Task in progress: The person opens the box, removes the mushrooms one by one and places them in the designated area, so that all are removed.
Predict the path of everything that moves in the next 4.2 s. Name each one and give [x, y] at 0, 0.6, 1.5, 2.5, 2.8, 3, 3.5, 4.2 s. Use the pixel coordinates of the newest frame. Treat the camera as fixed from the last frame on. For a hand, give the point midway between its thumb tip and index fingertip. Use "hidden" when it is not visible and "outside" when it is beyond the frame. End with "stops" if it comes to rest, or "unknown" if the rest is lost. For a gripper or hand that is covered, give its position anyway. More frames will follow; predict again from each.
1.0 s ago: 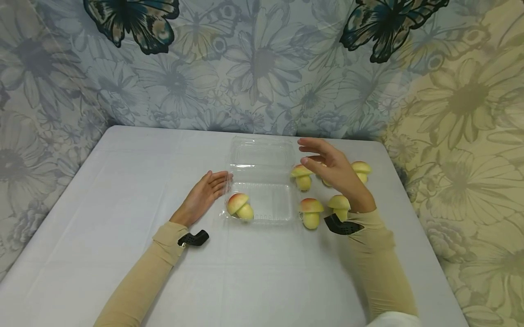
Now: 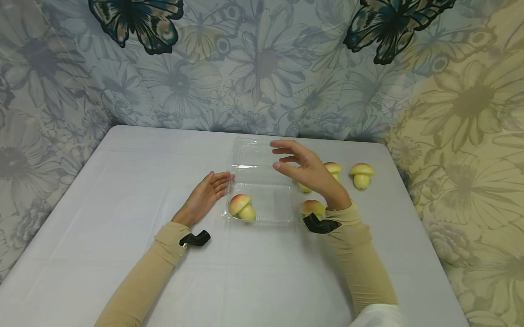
right hand: [280, 155] [263, 163] [246, 182] [239, 201] stops

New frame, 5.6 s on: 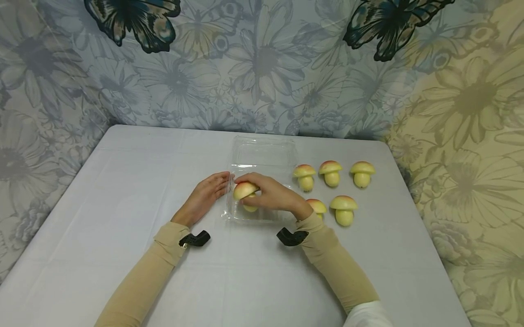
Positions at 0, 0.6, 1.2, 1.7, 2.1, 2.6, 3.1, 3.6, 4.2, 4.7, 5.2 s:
yellow toy mushroom with red-tinged cap: [247, 195] [256, 185] [269, 175] [281, 169] [288, 166] [298, 164] [305, 162] [317, 164] [328, 167] [342, 167] [354, 168]
right hand: [245, 192] [256, 182] [268, 172] [281, 164] [288, 161] [298, 158] [306, 157] [317, 158] [328, 159] [343, 159] [356, 160]

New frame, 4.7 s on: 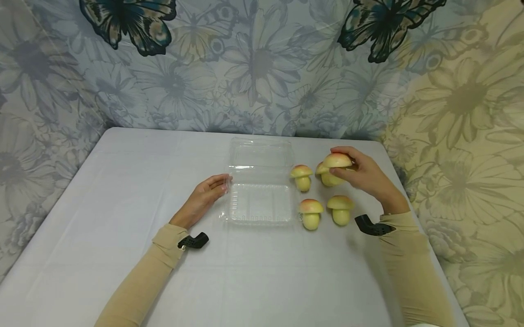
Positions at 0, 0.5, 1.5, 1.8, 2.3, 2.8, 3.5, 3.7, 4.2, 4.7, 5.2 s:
yellow toy mushroom with red-tinged cap: [337, 167] [350, 168] [363, 175] [365, 177] [370, 182] [373, 189] [371, 198] [372, 200] [370, 203] stops
right hand: [338, 159] [351, 160] [367, 167] [368, 170] [373, 174] [377, 181] [375, 191] [375, 192] [374, 195] stops

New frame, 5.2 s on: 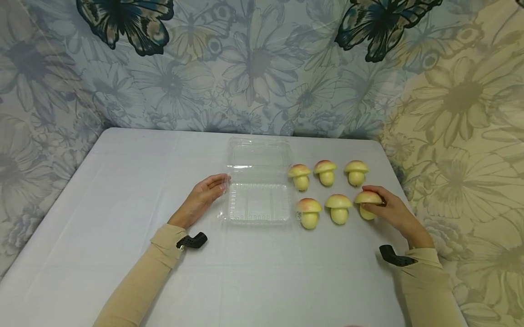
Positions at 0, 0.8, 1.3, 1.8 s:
right hand: [371, 195] [371, 195] [373, 193] [380, 182]

